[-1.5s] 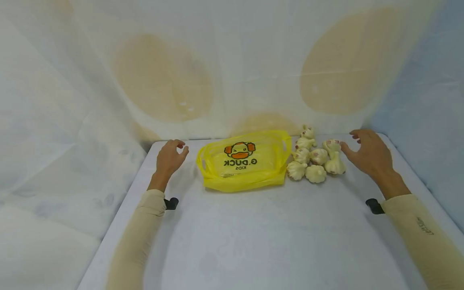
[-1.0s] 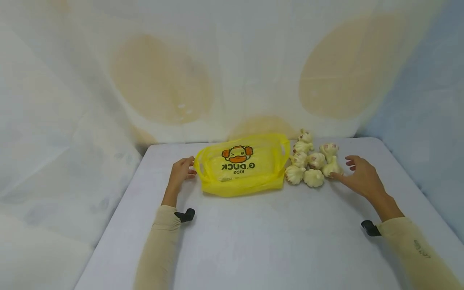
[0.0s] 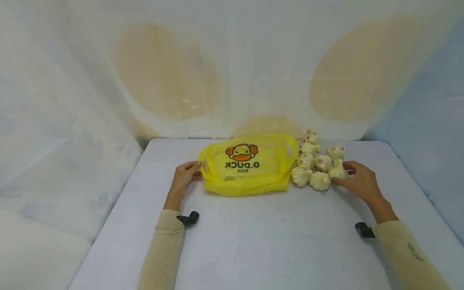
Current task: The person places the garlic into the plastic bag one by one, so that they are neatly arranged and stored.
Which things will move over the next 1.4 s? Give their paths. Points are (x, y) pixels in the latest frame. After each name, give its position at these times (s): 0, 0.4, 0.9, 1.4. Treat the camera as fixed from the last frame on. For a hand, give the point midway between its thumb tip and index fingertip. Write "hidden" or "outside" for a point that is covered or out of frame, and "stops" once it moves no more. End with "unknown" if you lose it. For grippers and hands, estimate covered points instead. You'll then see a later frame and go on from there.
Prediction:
white garlic bulb: (338, 172) (339, 171) (341, 158) (307, 138)
right hand: (338, 171) (338, 171) (341, 156) (307, 138)

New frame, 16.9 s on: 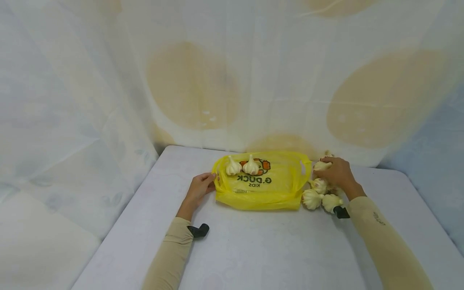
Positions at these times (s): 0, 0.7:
white garlic bulb with purple spots: (322, 167) (323, 152)
right hand: (318, 165) (323, 151)

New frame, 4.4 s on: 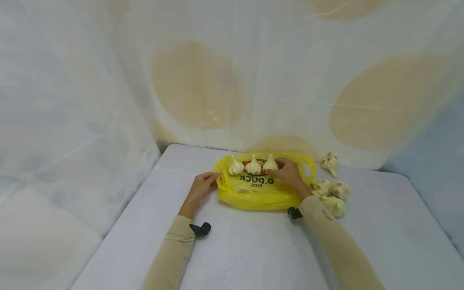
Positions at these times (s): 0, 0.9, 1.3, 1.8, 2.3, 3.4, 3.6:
right hand: (269, 166) (270, 166) (270, 167) (270, 166) (269, 167) (273, 163) (276, 159)

